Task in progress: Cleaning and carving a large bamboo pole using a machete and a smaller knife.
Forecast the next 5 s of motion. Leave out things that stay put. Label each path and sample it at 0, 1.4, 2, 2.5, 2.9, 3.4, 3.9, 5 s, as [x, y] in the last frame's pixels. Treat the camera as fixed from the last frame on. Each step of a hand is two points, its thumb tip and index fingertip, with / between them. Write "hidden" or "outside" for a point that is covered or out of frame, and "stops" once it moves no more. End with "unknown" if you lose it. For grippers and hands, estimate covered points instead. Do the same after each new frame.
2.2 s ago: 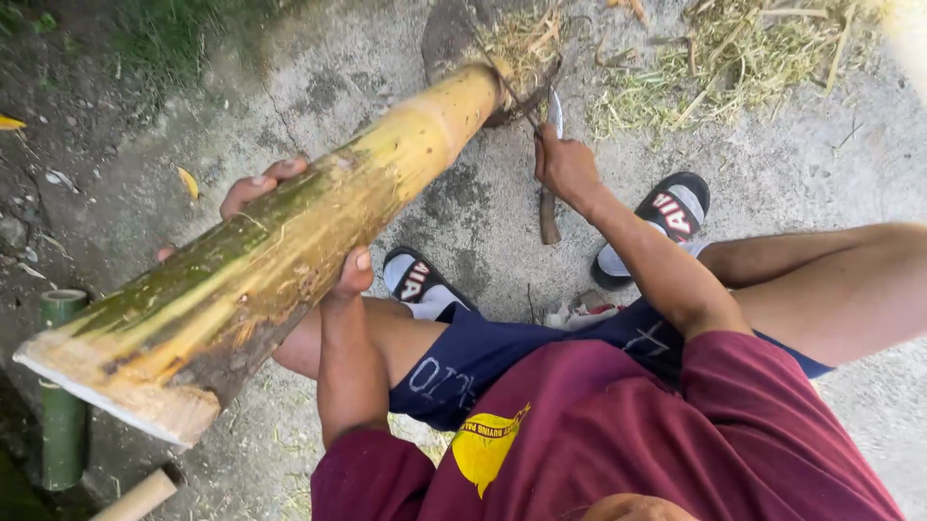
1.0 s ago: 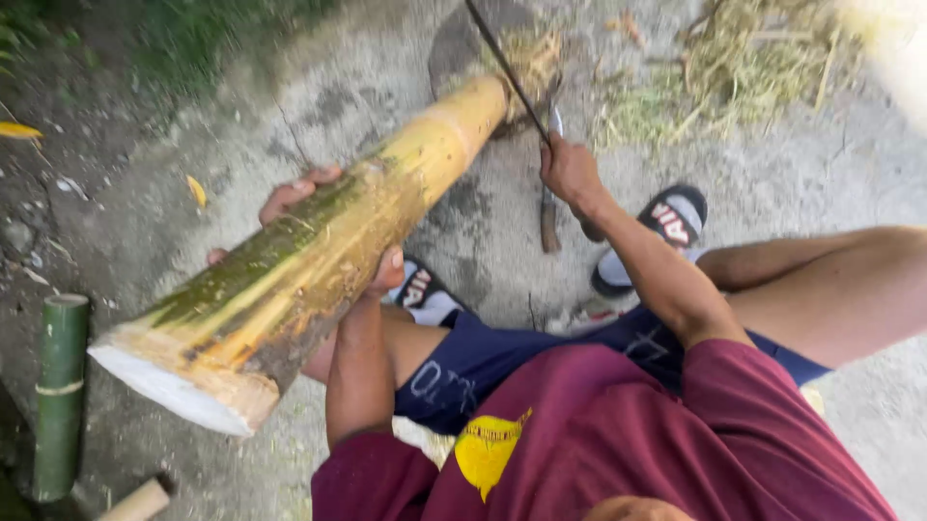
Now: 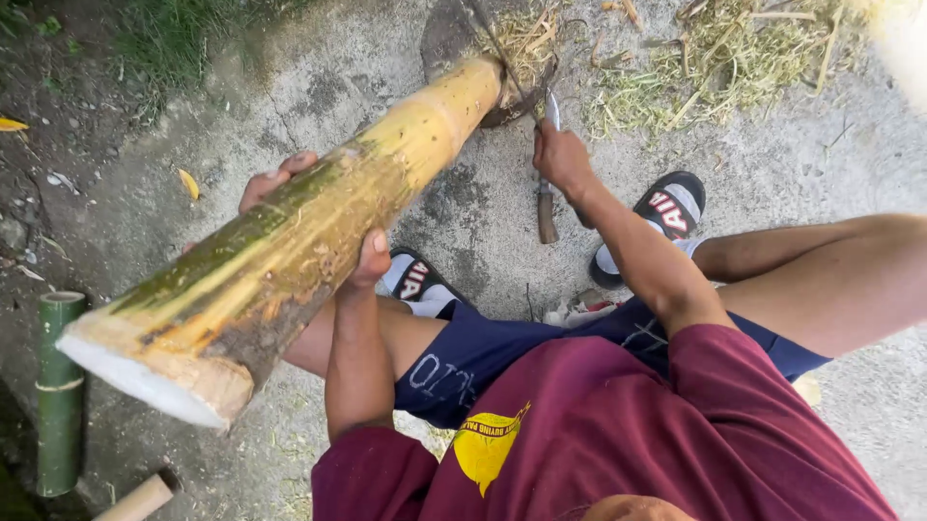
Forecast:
large peeled bamboo pole: [301, 236] [241, 196] [243, 195] [235, 195] [239, 197] [238, 188] [246, 203] [242, 198]
machete with wrapped handle: [521, 95] [505, 113] [519, 99] [520, 90] [527, 98] [523, 72] [515, 95] [517, 89]
left hand: [379, 236]/[261, 192] [299, 167]/[203, 193] [306, 166]/[211, 200] [299, 170]/[204, 204] [307, 166]/[203, 206] [296, 179]/[205, 202] [302, 175]/[210, 203] [300, 176]/[203, 210]
right hand: [537, 139]/[542, 139] [520, 129]/[526, 123] [518, 124]/[521, 124] [519, 119]/[522, 117] [533, 125]/[535, 125] [529, 114]/[534, 110] [524, 127]/[526, 118] [527, 120]/[535, 118]

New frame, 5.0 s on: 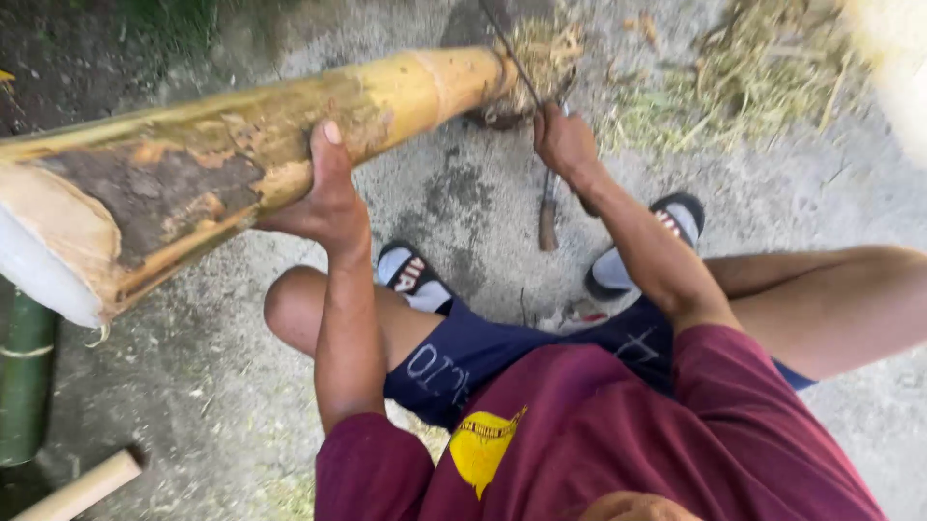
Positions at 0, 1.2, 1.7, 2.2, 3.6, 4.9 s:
large peeled bamboo pole: [255, 151] [259, 163] [260, 148] [258, 136] [281, 178] [283, 173]
machete with wrapped handle: [530, 90] [529, 100] [518, 108] [532, 100] [682, 120] [682, 120]
smaller knife with wooden handle: [549, 191] [549, 191] [549, 191] [549, 191] [574, 141] [533, 51]
left hand: [318, 134]/[212, 159] [291, 138]/[176, 186] [305, 137]/[180, 193] [308, 124]/[178, 197] [324, 179]/[215, 163] [332, 177]/[214, 174]
right hand: [536, 121]/[544, 120] [542, 137]/[549, 134] [530, 141]/[538, 144] [539, 129]/[544, 130] [568, 170]/[564, 180] [542, 103]/[545, 123]

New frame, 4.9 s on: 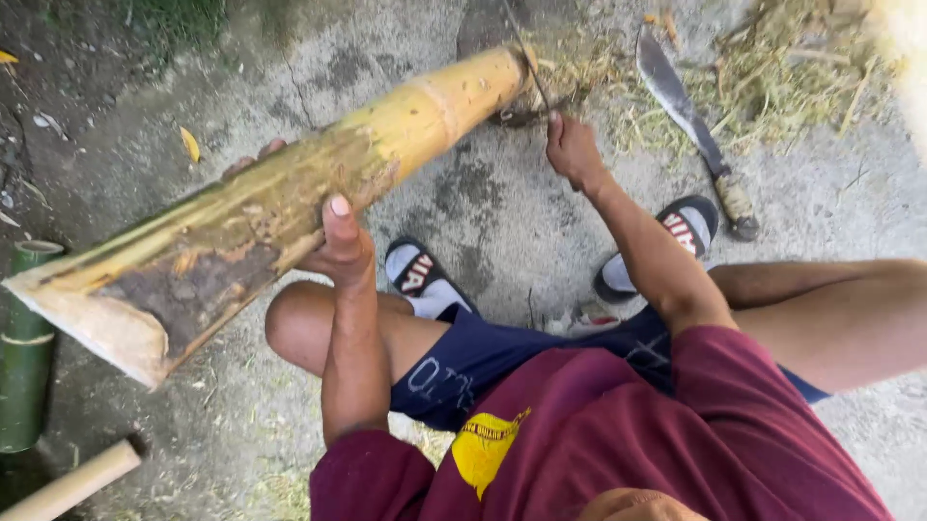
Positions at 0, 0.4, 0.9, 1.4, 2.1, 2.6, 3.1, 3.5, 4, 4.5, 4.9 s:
large peeled bamboo pole: [284, 200] [295, 206] [303, 220] [306, 219] [308, 211] [290, 211] [264, 192] [286, 120] [306, 65] [287, 128] [329, 144]
smaller knife with wooden handle: [545, 98] [537, 116] [545, 113] [561, 117] [559, 115] [548, 121] [560, 139] [559, 145] [575, 155] [568, 146] [571, 190]
left hand: [334, 204]/[214, 200] [328, 194]/[234, 177] [340, 230]/[226, 195] [339, 228]/[220, 200] [336, 223]/[219, 198] [311, 208]/[215, 211] [294, 208]/[195, 225] [307, 135]/[160, 151] [191, 32]/[8, 38] [200, 157]/[11, 183] [162, 238]/[52, 209]
right hand: [550, 116]/[552, 135] [552, 114]/[553, 128] [555, 119]/[560, 142] [568, 125]/[569, 142] [569, 123]/[568, 146] [558, 137]/[558, 158] [551, 136]/[553, 155] [552, 159]/[550, 155] [565, 159]/[565, 152] [571, 158]/[555, 155] [555, 148]/[547, 153]

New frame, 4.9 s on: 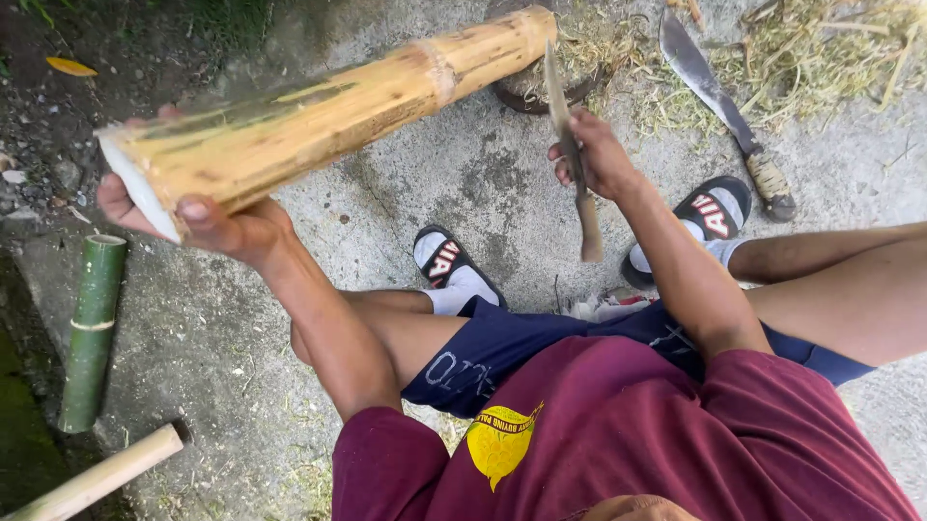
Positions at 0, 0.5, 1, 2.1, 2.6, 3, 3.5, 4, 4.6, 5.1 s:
large peeled bamboo pole: [339, 113] [363, 138] [376, 144] [392, 158] [391, 154] [398, 154] [401, 149] [405, 154] [407, 154] [401, 142]
smaller knife with wooden handle: [571, 148] [571, 150] [556, 93] [552, 93] [549, 92] [546, 96] [545, 93] [533, 105] [531, 110] [555, 85]
left hand: [194, 191]/[109, 171] [255, 232]/[147, 211] [302, 236]/[187, 217] [296, 267]/[221, 241] [346, 259]/[224, 256] [308, 265]/[237, 232] [308, 247]/[258, 211] [284, 259]/[254, 205] [254, 244]/[269, 178] [340, 249]/[229, 232]
right hand: [569, 126]/[561, 132] [558, 109]/[558, 113] [554, 85]/[558, 98] [548, 90]/[556, 106] [544, 92]/[554, 102] [542, 94]/[551, 105] [542, 98]/[548, 109] [530, 107]/[539, 110] [525, 119]/[531, 115] [550, 88]/[554, 96]

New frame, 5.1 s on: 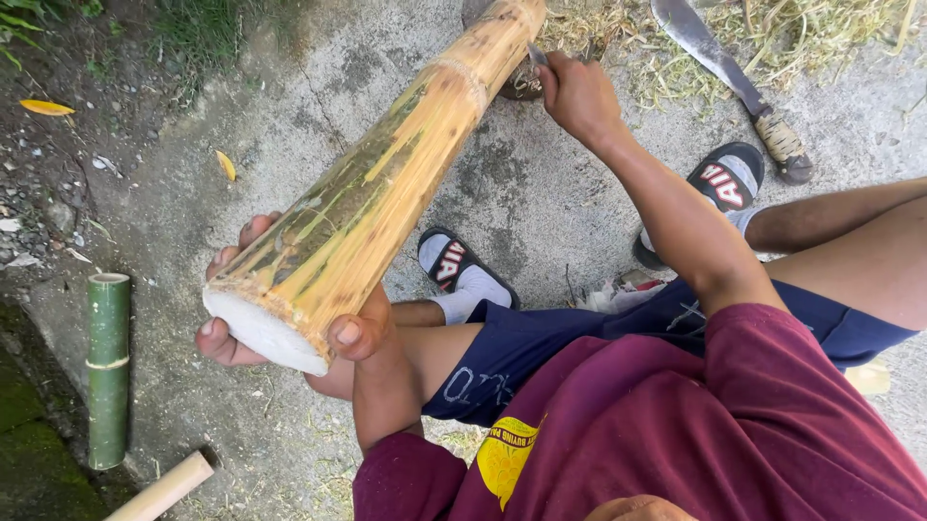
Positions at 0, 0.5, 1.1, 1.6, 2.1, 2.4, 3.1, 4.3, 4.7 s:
smaller knife with wooden handle: [545, 64] [540, 60] [514, 86] [538, 64] [525, 85] [520, 90] [542, 62] [527, 73] [520, 86]
left hand: [323, 320]/[203, 308] [330, 306]/[204, 309] [312, 296]/[187, 297] [316, 309]/[209, 291] [340, 296]/[219, 295] [264, 301]/[238, 229] [309, 310]/[188, 290] [316, 316]/[212, 298] [282, 298]/[223, 257]
right hand: [539, 68]/[543, 75] [537, 68]/[544, 75] [519, 83]/[516, 81] [534, 70]/[539, 80] [522, 89]/[531, 93] [518, 99]/[524, 106] [538, 68]/[539, 68] [527, 72]/[533, 78] [518, 88]/[524, 90]

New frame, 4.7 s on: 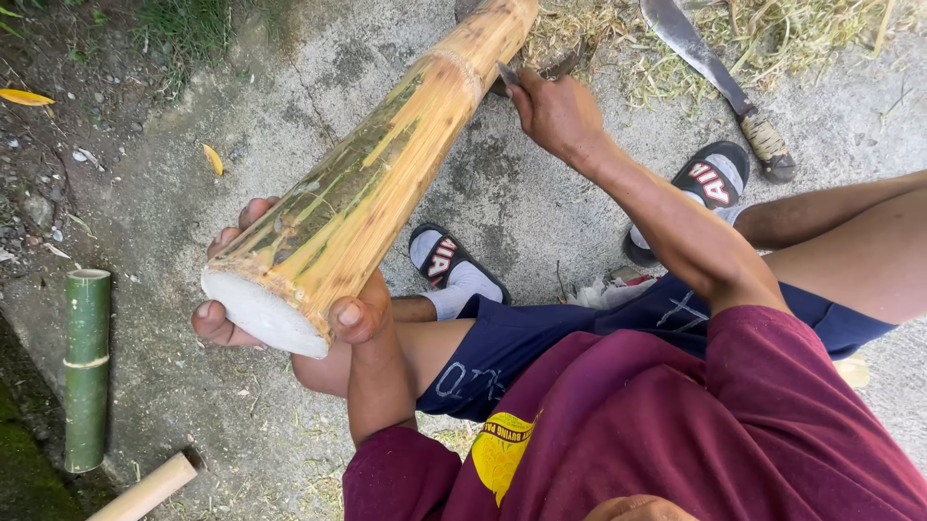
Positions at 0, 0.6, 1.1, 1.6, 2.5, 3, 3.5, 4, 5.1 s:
large peeled bamboo pole: [371, 171] [371, 163] [368, 169] [371, 169] [369, 162] [374, 163] [381, 159] stops
left hand: [274, 299]/[213, 258] [323, 288]/[199, 281] [311, 287]/[192, 293] [316, 291]/[203, 292] [312, 277]/[202, 287] [323, 277]/[206, 287] [334, 290]/[205, 285] [342, 297]/[215, 278] [261, 305]/[223, 228]
right hand: [514, 86]/[520, 88] [502, 106]/[506, 96] [505, 98]/[513, 91] [503, 99]/[507, 93] [500, 93]/[506, 86] [505, 90]/[512, 79] [508, 92]/[517, 86] [515, 83]/[526, 83] [520, 90]/[523, 86]

